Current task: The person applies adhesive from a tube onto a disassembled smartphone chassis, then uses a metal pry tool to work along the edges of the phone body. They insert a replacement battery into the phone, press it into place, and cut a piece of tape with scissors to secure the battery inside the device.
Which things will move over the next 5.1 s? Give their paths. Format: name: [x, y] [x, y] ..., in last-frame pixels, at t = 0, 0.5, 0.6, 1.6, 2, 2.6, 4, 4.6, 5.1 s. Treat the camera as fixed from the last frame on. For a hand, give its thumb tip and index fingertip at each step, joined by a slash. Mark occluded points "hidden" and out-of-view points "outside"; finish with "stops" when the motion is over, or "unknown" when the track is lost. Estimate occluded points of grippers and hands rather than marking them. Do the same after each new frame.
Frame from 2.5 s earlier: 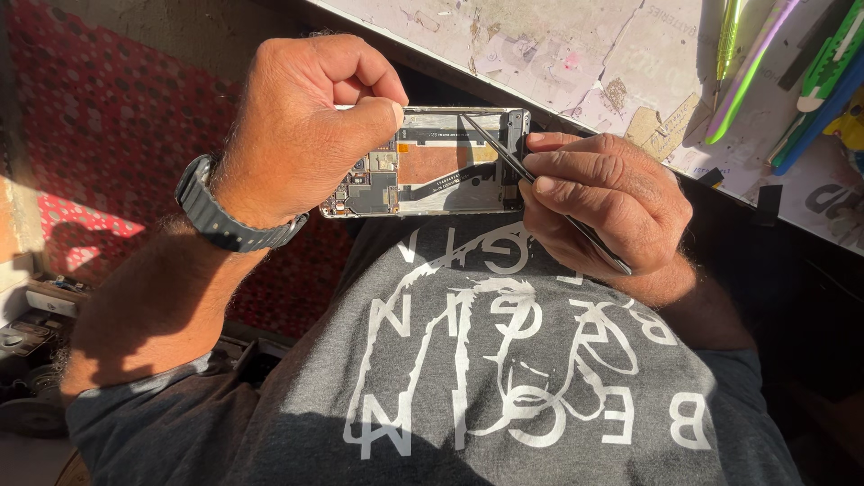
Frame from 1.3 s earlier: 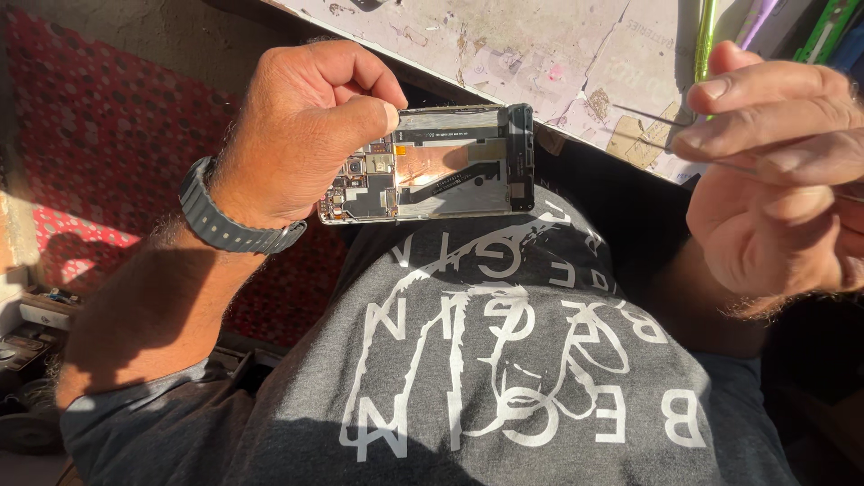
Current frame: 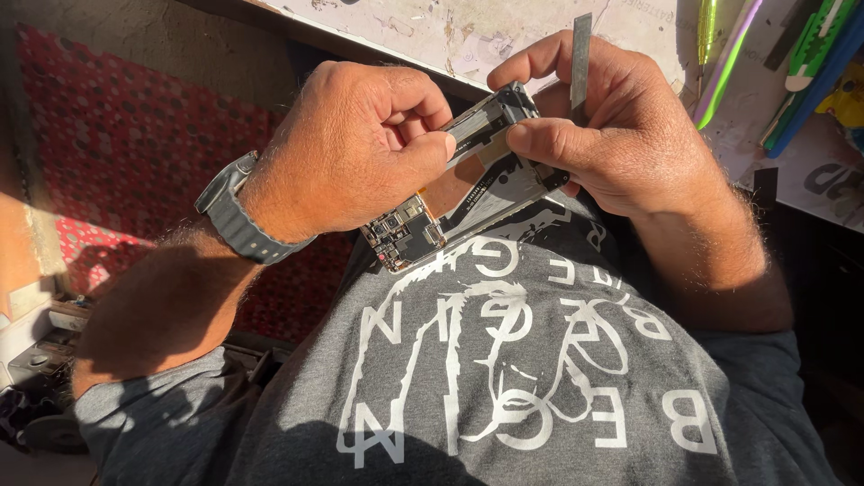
opened smartphone chassis: [463, 178] [463, 183] [464, 183] [464, 188] [465, 188] [462, 185] [431, 106] [376, 32] [382, 28]
metal tweezers: [579, 88] [570, 99] [569, 102] [559, 111] [560, 111] [556, 113] [628, 70] [716, 87] [683, 61]
left hand: [443, 142]/[439, 145] [442, 137]/[440, 137] [442, 143]/[439, 142] [454, 127]/[439, 139] [452, 125]/[442, 137] [453, 125]/[440, 131] [471, 242]/outside [410, 72]/outside [418, 63]/outside
right hand: [523, 135]/[506, 99] [514, 146]/[493, 97] [514, 147]/[497, 99] [502, 148]/[486, 102] [505, 151]/[487, 102] [498, 150]/[485, 105] [567, 81]/[545, 24] [774, 29]/[645, 70] [662, 69]/[701, 36]

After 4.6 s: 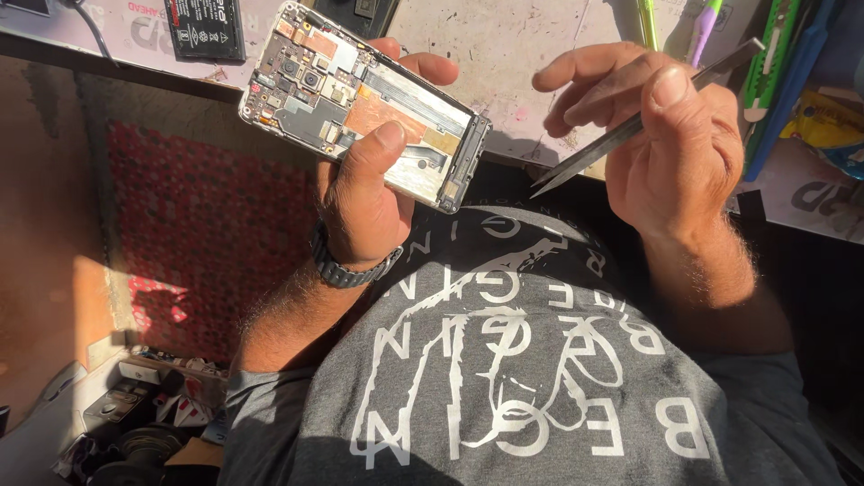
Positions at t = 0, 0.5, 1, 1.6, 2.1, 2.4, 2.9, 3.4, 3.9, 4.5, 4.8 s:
opened smartphone chassis: [365, 108] [372, 102] [400, 89] [404, 92] [403, 95] [407, 99] [418, 102] [429, 106] [432, 103] [437, 105] [440, 108]
metal tweezers: [645, 119] [616, 100] [604, 139] [612, 130] [611, 138] [611, 139] [618, 119] [615, 84] [617, 87] [612, 96] [614, 96]
left hand: [391, 135]/[396, 59] [401, 125]/[407, 49] [421, 107]/[447, 37] [431, 109]/[458, 41] [430, 112]/[452, 39] [434, 119]/[454, 53] [435, 133]/[460, 63] [443, 142]/[469, 81] [454, 136]/[479, 72] [464, 133]/[489, 96] [468, 134]/[492, 96]
right hand: [674, 71]/[590, 109] [599, 109]/[627, 79] [581, 135]/[629, 119] [593, 132]/[640, 113] [587, 141]/[634, 115] [588, 136]/[635, 115] [586, 123]/[636, 98] [587, 87]/[638, 57] [589, 90]/[639, 66] stops

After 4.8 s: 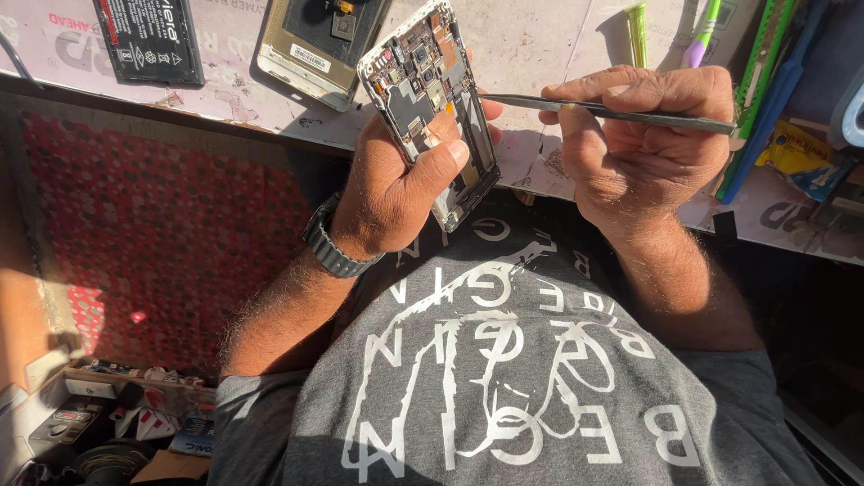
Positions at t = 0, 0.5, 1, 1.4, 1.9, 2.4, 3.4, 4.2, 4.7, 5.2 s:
opened smartphone chassis: [431, 113] [430, 115] [431, 121] [431, 129] [430, 132] [431, 129] [424, 128] [424, 115] stops
metal tweezers: [607, 112] [613, 109] [624, 103] [621, 95] [626, 96] [620, 89] [613, 90] [610, 88] [610, 99] [603, 100]
left hand: [460, 143]/[484, 103] [460, 145]/[487, 111] [455, 153]/[488, 109] [446, 166]/[487, 117] [446, 168]/[475, 116] [447, 165]/[480, 113] [439, 167]/[476, 119] [442, 149]/[471, 103] [445, 149]/[477, 118] [446, 150]/[473, 111]
right hand: [583, 101]/[633, 90] [591, 107]/[644, 89] [600, 107]/[653, 85] [600, 93]/[647, 72] [609, 94]/[655, 70] [599, 89]/[646, 65] [593, 90]/[639, 66] [590, 89]/[632, 67] [585, 99]/[634, 80] [577, 104]/[629, 79]

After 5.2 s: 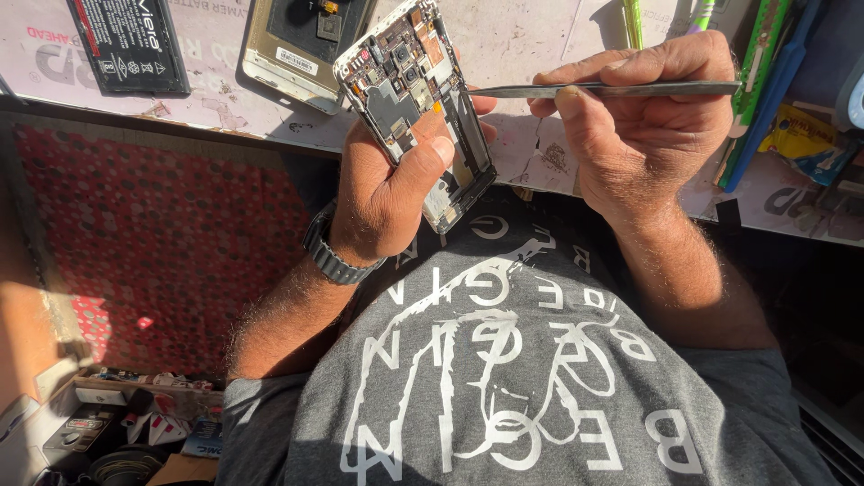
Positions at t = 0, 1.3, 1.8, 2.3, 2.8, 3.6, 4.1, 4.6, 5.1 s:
opened smartphone chassis: [416, 111] [411, 110] [407, 110] [393, 100] [388, 96] [377, 91] [306, 117] [258, 144] [291, 147]
metal tweezers: [603, 90] [605, 101] [602, 93] [612, 104] [615, 99] [613, 111] [648, 75] [517, 96] [503, 76]
left hand: [439, 144]/[467, 102] [435, 138]/[460, 75] [432, 135]/[465, 101] [419, 132]/[452, 78] [416, 126]/[449, 71] [398, 120]/[432, 56] [345, 146]/[364, 84] [290, 162]/[313, 113] [317, 178]/[352, 115]
right hand: [576, 94]/[631, 68] [577, 102]/[632, 79] [577, 97]/[621, 74] [582, 101]/[636, 76] [581, 101]/[633, 72] [582, 112]/[630, 86] [634, 84]/[672, 38] [497, 113]/[534, 66] [488, 87]/[526, 45]

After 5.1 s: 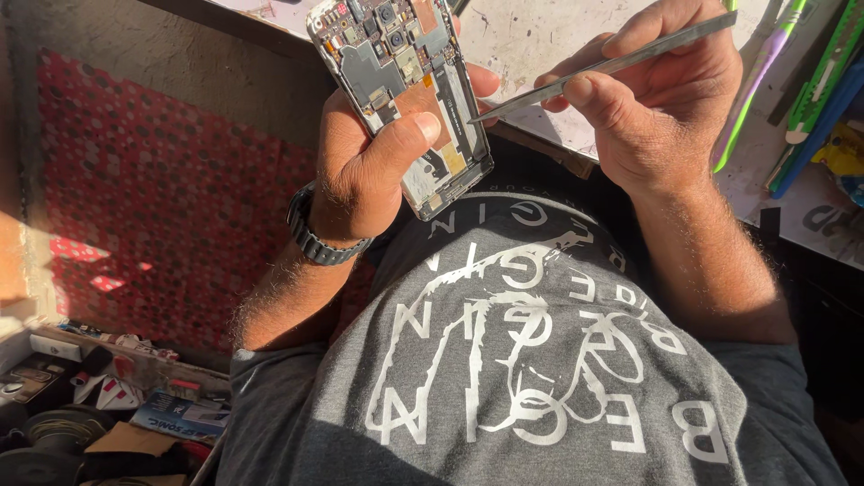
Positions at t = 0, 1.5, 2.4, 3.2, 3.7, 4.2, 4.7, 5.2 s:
opened smartphone chassis: [401, 92] [454, 84] [483, 100] [490, 89] [481, 90] [478, 102] [462, 98] [469, 106]
metal tweezers: [603, 70] [655, 44] [657, 65] [690, 71] [699, 73] [647, 64] [636, 70] [633, 77]
left hand: [419, 125]/[462, 75] [473, 120]/[512, 83] [491, 126]/[535, 84] [504, 134]/[551, 93] [499, 125]/[537, 95] [493, 133]/[511, 35] [476, 134]/[488, 38] [482, 138]/[499, 45]
right hand: [587, 77]/[631, 45] [627, 49]/[685, 11] [638, 74]/[680, 55] [664, 69]/[722, 46] [670, 71]/[735, 40] [625, 77]/[661, 59] [609, 88]/[643, 71] [616, 84]/[654, 66]

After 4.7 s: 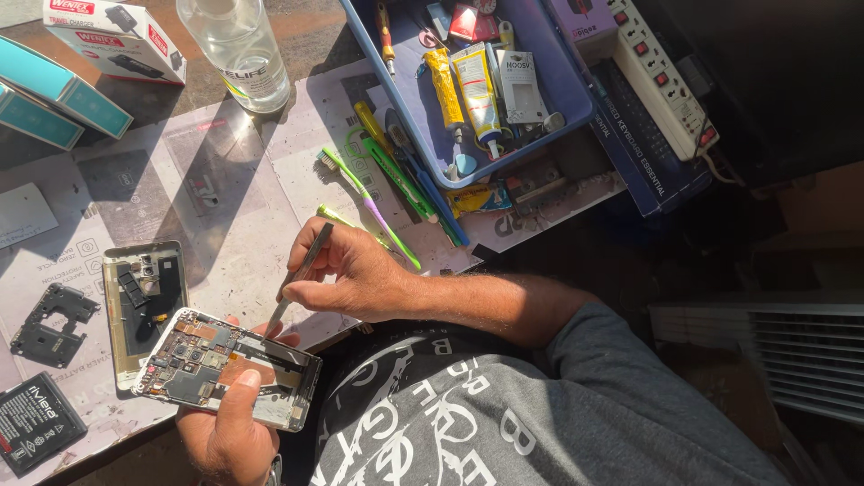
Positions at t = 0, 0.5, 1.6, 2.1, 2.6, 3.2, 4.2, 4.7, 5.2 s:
metal tweezers: [298, 277] [300, 281] [323, 265] [321, 252] [329, 258] [345, 243] [333, 263] stops
left hand: [251, 382]/[224, 321] [250, 384]/[224, 325] [254, 371]/[244, 319] [255, 368]/[280, 354] [257, 374]/[267, 333] [259, 387]/[251, 331] stops
right hand: [293, 296]/[302, 274] [294, 292]/[304, 268] [317, 272]/[324, 250] [313, 263]/[322, 233] [323, 256]/[326, 226] [333, 255]/[340, 221] [316, 279]/[331, 247] stops

